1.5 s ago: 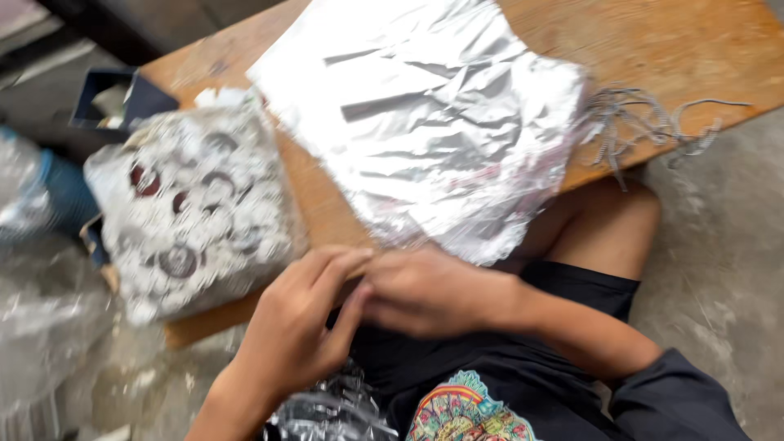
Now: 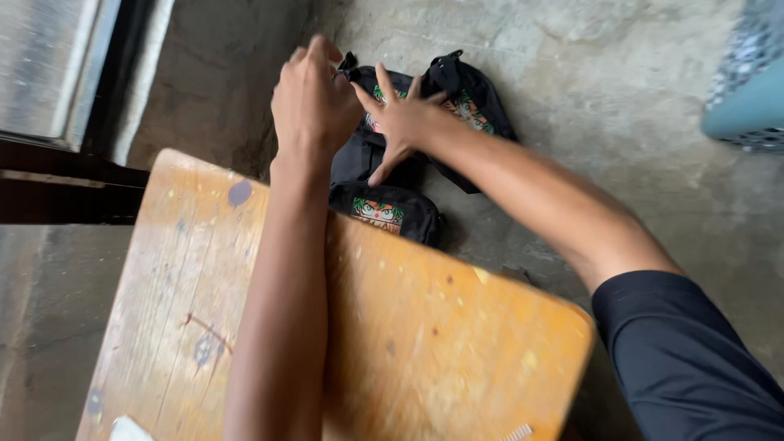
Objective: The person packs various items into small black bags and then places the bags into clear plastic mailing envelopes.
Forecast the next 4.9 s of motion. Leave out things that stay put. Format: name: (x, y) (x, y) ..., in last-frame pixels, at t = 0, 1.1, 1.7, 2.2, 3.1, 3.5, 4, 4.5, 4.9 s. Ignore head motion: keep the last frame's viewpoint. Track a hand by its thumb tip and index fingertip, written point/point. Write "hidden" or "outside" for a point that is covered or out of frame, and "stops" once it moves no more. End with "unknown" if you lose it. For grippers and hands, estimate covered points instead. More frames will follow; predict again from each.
black pouch with anime print: (468, 113) (468, 113) (468, 113) (468, 113) (430, 119) (377, 154) (372, 148) (438, 121) outside
pair of black printed pouches: (386, 172) (386, 172) (410, 158) outside (373, 306) (370, 339) (360, 354) (352, 380) outside
black fabric pouch: (349, 141) (349, 141) (349, 141) (349, 141) (349, 141) (390, 105) (382, 107) (427, 83) (447, 183)
left hand: (332, 82)/(334, 64) (323, 79)/(327, 72) (306, 69)/(308, 66) outside/(32, 285) (437, 193)/(448, 186) (436, 214)/(445, 203) (430, 219)/(437, 216) (427, 227)/(431, 217) (328, 373)/(317, 347)
right hand: (370, 188)/(355, 85) (403, 243)/(363, 154) (434, 136)/(428, 93) outside (437, 109)/(468, 105) (376, 169)/(423, 92) (379, 163)/(433, 99) (443, 142)/(460, 133) outside

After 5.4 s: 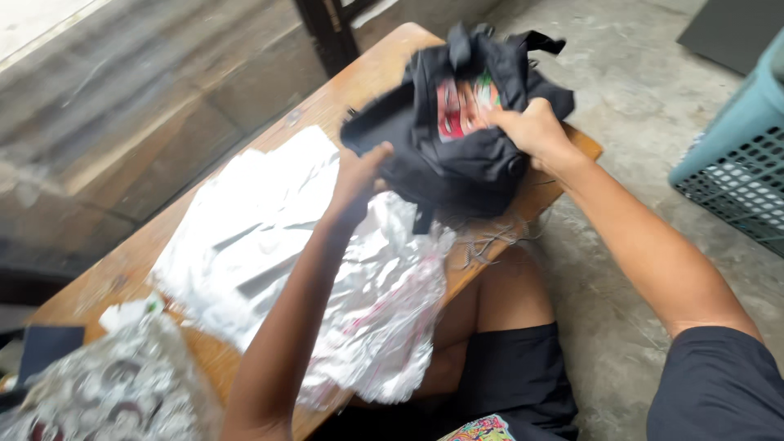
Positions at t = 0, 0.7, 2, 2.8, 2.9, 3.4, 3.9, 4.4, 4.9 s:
black pouch with anime print: (472, 108) (458, 138) (309, 321) (319, 299) stops
black fabric pouch: (472, 172) (451, 195) (451, 195) (385, 126) stops
black-and-white string: hidden hidden hidden hidden hidden hidden (384, 273) outside outside
left hand: (390, 145)/(376, 137) (296, 361)/(308, 340) (216, 376)/(216, 372) (275, 377)/(267, 379) (285, 377)/(272, 378) (410, 262)/(405, 244) (368, 277)/(360, 275) outside outside
right hand: (482, 112)/(489, 116) (446, 183)/(437, 155) (330, 276)/(338, 242) (392, 164)/(411, 122) unknown

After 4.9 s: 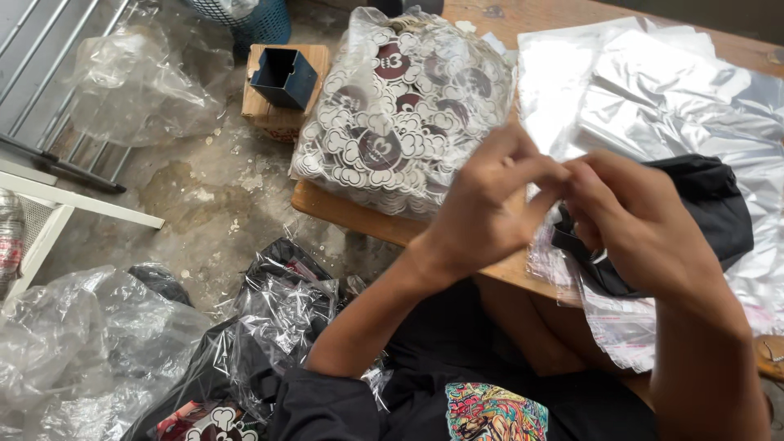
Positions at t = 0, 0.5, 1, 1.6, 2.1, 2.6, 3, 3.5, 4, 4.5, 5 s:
black-and-white string: (566, 178) hidden hidden (766, 130) (754, 169) (744, 202) (754, 208) (758, 227) (777, 252) outside (773, 279)
skull-and-crossbones hang tag: hidden hidden (402, 47) (688, 42) (728, 166) (740, 191) (750, 202) (752, 230) (768, 254) (747, 248) (733, 248)
left hand: (559, 183)/(566, 176) (384, 60)/(396, 35) (422, 69)/(402, 20) (719, 42)/(710, 18) (736, 168)/(751, 160) (735, 192)/(762, 183) (741, 201)/(772, 195) (765, 218)/outside (742, 237)/(781, 256) (733, 249)/(769, 261) (721, 248)/(742, 253)
right hand: (575, 169)/(570, 202) (408, 58)/(423, 47) (414, 65)/(430, 56) outside/(740, 37) (764, 184)/(772, 183) (737, 201)/(740, 207) (747, 208)/(750, 207) (754, 240)/(760, 222) outside/(775, 256) outside outside

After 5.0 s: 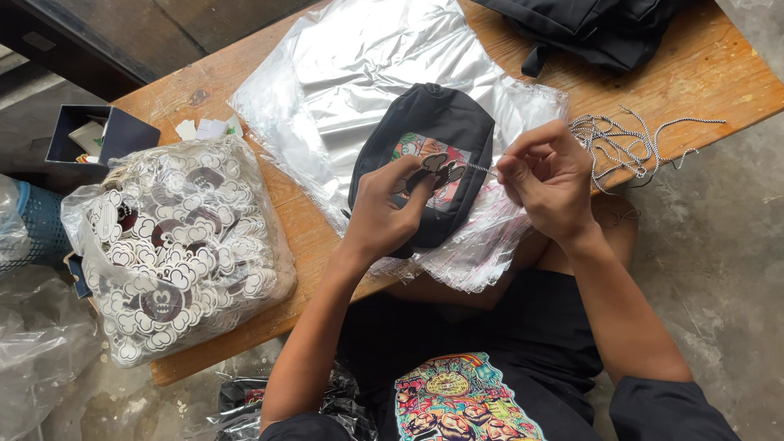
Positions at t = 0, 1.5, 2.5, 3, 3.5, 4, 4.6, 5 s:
black-and-white string: (480, 168) (442, 188) (414, 229) (399, 224) (407, 225) (406, 217) (399, 228) (400, 225)
skull-and-crossbones hang tag: (431, 174) (434, 185) (431, 203) (434, 211) (435, 210) (423, 213) (407, 217) (405, 211)
left hand: (427, 178)/(436, 175) (401, 256)/(385, 239) (396, 234)/(399, 224) (379, 224)/(384, 220) (389, 224)/(393, 223) (386, 218)/(390, 217) (387, 227)/(384, 223) (393, 229)/(392, 220)
right hand: (498, 158)/(508, 152) (452, 197)/(429, 180) (412, 229)/(424, 227) (436, 174)/(453, 174) (460, 169)/(471, 171) (444, 177)/(452, 180) (406, 220)/(405, 209) (404, 222)/(402, 202)

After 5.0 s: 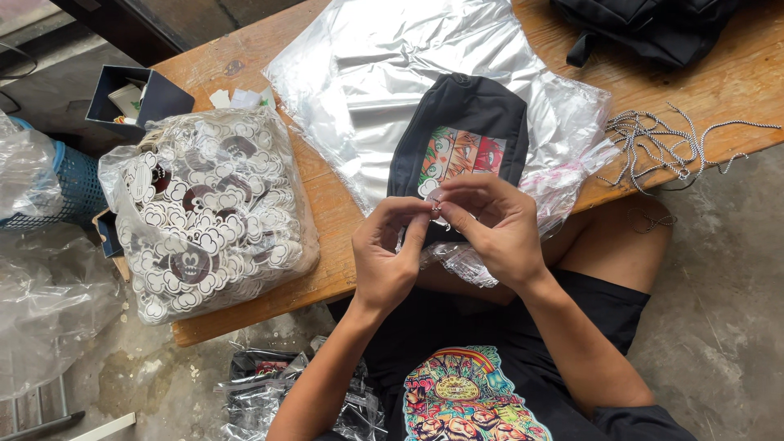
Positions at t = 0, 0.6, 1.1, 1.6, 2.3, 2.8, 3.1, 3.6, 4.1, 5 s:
black-and-white string: (436, 209) (433, 215) (438, 221) (438, 218) (444, 224) (446, 240) (451, 234) (443, 236) stops
left hand: (428, 212)/(429, 203) (434, 214)/(417, 204) (430, 220)/(423, 204) (433, 214)/(443, 196) (440, 223)/(442, 221) (436, 238)/(440, 239) (450, 239)/(452, 238) (437, 237)/(441, 239) (439, 238)/(442, 242) (444, 242)/(444, 244)
right hand: (440, 206)/(440, 186) (439, 210)/(435, 202) (455, 212)/(450, 212) (440, 214)/(442, 213) (450, 218)/(448, 223) (450, 242)/(452, 244) (457, 228)/(455, 232) (448, 237)/(445, 232) stops

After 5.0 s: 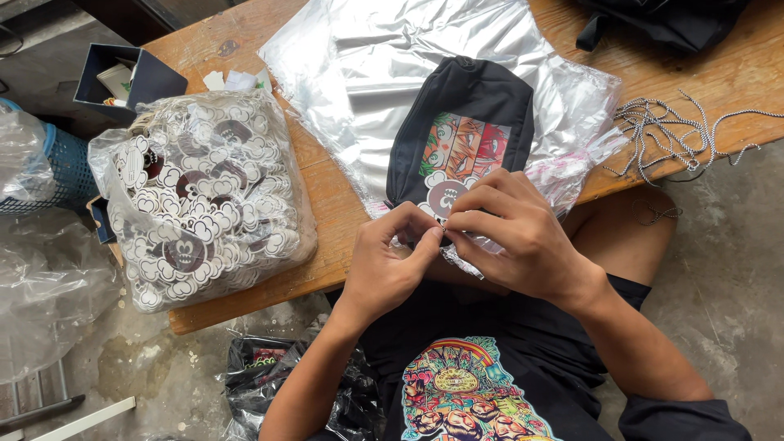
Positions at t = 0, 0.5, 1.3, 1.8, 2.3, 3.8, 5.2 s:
black-and-white string: (441, 224) (444, 221) (435, 232) (434, 206) (366, 220) hidden hidden
skull-and-crossbones hang tag: (448, 197) (448, 197) (450, 198) (459, 160) (374, 188) hidden (465, 154)
small white sticker with green print: hidden hidden hidden hidden hidden (102, 77) (475, 140)
left hand: (443, 232)/(443, 234) (427, 226)/(429, 230) (425, 239)/(414, 228) (427, 254)/(407, 232) (192, 162)/(181, 158) (118, 96)/(105, 93) (465, 179)/(438, 116)
right hand: (449, 225)/(443, 227) (463, 210)/(461, 215) (451, 206)/(467, 173) (465, 155)/(482, 138) (233, 128)/(244, 120) (120, 53)/(126, 62) (495, 124)/(501, 122)

